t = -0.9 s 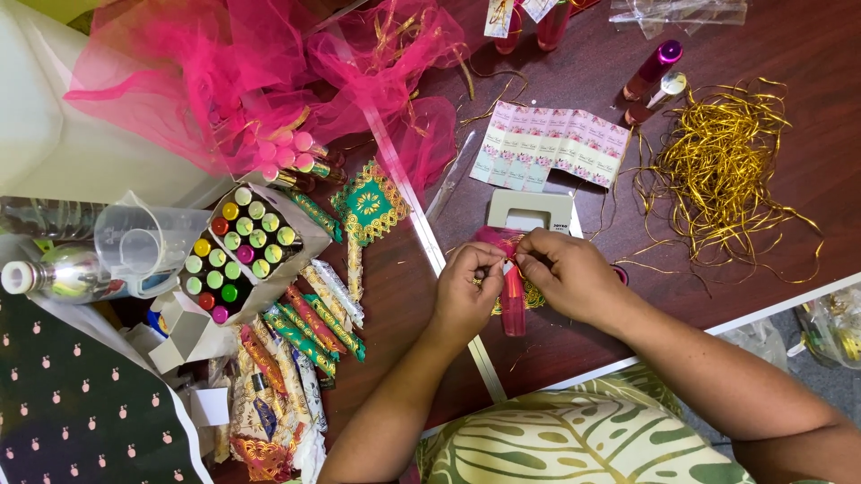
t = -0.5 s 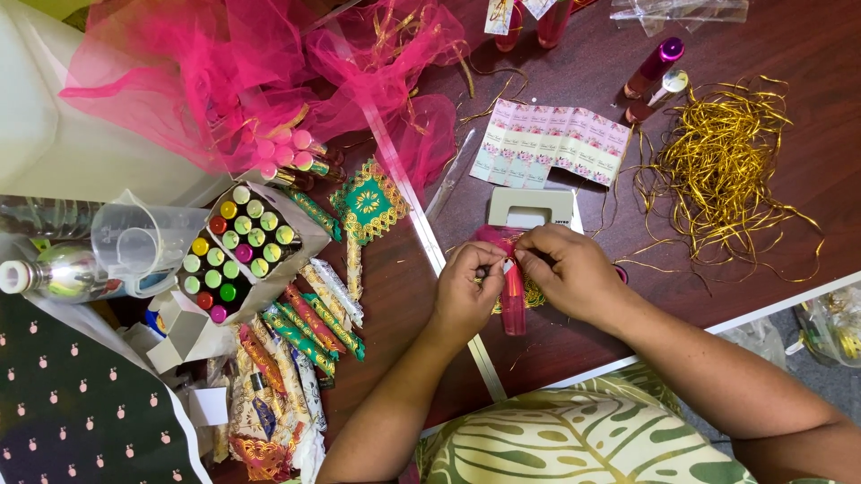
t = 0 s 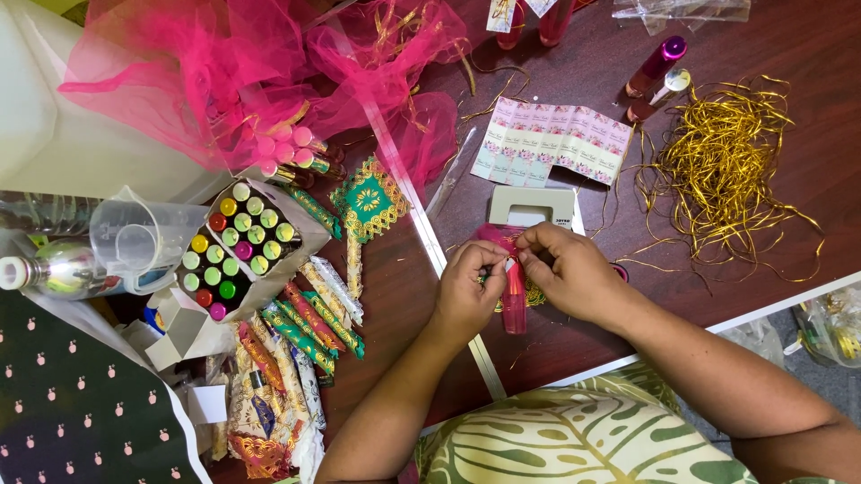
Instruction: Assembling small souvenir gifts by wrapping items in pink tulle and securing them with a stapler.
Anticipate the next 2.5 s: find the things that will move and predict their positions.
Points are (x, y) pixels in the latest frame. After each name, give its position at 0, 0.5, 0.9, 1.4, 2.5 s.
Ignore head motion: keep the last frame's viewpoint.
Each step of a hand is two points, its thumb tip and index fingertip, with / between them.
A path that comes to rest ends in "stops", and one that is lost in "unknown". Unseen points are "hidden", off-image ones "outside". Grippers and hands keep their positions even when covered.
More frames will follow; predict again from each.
left hand: (501, 262)/(501, 264) (501, 262)/(501, 260) (499, 263)/(497, 262) (495, 266)/(494, 264) (484, 267)/(485, 273)
right hand: (526, 260)/(519, 249) (522, 251)/(520, 248) (528, 252)/(529, 250) (533, 255)/(536, 256) (545, 261)/(544, 259)

